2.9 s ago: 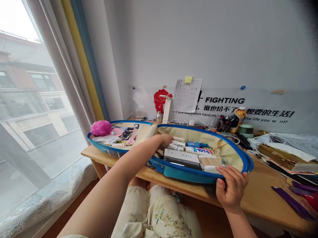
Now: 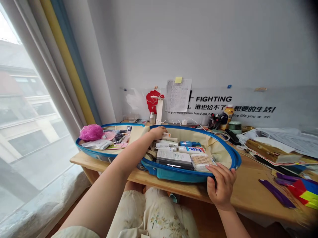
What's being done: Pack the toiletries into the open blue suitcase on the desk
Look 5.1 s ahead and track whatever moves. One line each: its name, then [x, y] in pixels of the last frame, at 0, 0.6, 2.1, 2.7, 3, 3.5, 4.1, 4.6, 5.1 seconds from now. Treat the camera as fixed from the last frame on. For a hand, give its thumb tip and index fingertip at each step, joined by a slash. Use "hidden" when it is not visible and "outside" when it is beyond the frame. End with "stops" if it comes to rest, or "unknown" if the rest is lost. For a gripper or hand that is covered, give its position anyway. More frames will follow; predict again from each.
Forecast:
lime green comb: hidden hidden hidden hidden hidden hidden [122, 138] [166, 141] [174, 155]
left hand: [164, 134]/[167, 133] [115, 135]/[113, 131] unknown

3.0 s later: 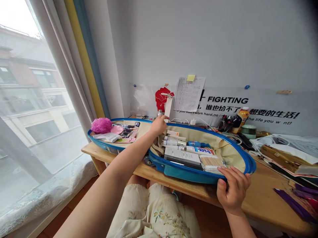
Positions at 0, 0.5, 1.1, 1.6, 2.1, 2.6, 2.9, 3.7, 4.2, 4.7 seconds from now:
lime green comb: hidden hidden [133, 132] [183, 139] [188, 154] stops
slim lime green stick: hidden hidden hidden hidden [123, 141] hidden hidden [129, 139] [144, 115] [185, 148]
left hand: [162, 123]/[167, 120] [118, 143]/[123, 141] [127, 136]/[125, 136] [168, 141]/[171, 135] [174, 154]/[179, 150] [147, 125]/[149, 125] [123, 141]/[127, 139] [128, 140]/[127, 139] [143, 121]/[143, 121] [177, 151]/[179, 149]

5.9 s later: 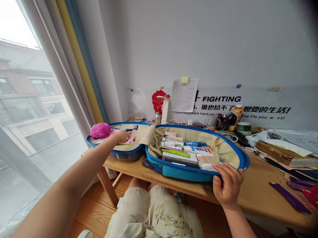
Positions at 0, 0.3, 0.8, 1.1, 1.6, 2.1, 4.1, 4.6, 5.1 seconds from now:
pink and green carded pack: [125, 142] [127, 142] [146, 123] [183, 153] [183, 155] [178, 154] stops
left hand: [126, 142]/[130, 139] [125, 146]/[127, 142] [146, 126]/[147, 124] [175, 151]/[177, 148] [174, 157]/[178, 151] [164, 140]/[165, 136] unknown

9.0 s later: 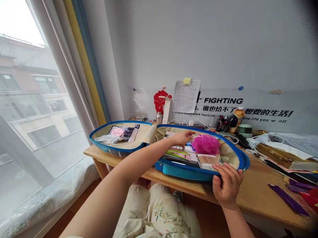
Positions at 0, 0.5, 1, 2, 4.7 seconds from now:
white soft packet: [106, 139] [110, 131] [114, 123] [187, 146] [188, 151]

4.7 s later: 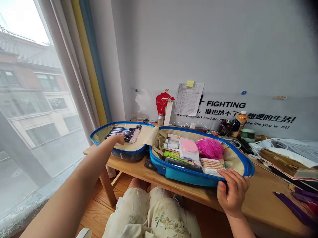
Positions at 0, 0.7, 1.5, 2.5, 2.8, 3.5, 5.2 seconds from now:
makeup brush set pack: [124, 134] [136, 120] [173, 146] [176, 148] stops
left hand: [128, 140]/[127, 135] [127, 126]/[135, 118] [159, 144]/[174, 146] [132, 152]/[134, 155] [137, 153]/[138, 156] [161, 163]/[162, 162] [128, 156]/[129, 156]
right hand: [221, 182]/[216, 172] [220, 181]/[215, 172] [221, 181]/[216, 172] [221, 180]/[217, 173] [228, 182]/[222, 173] unknown

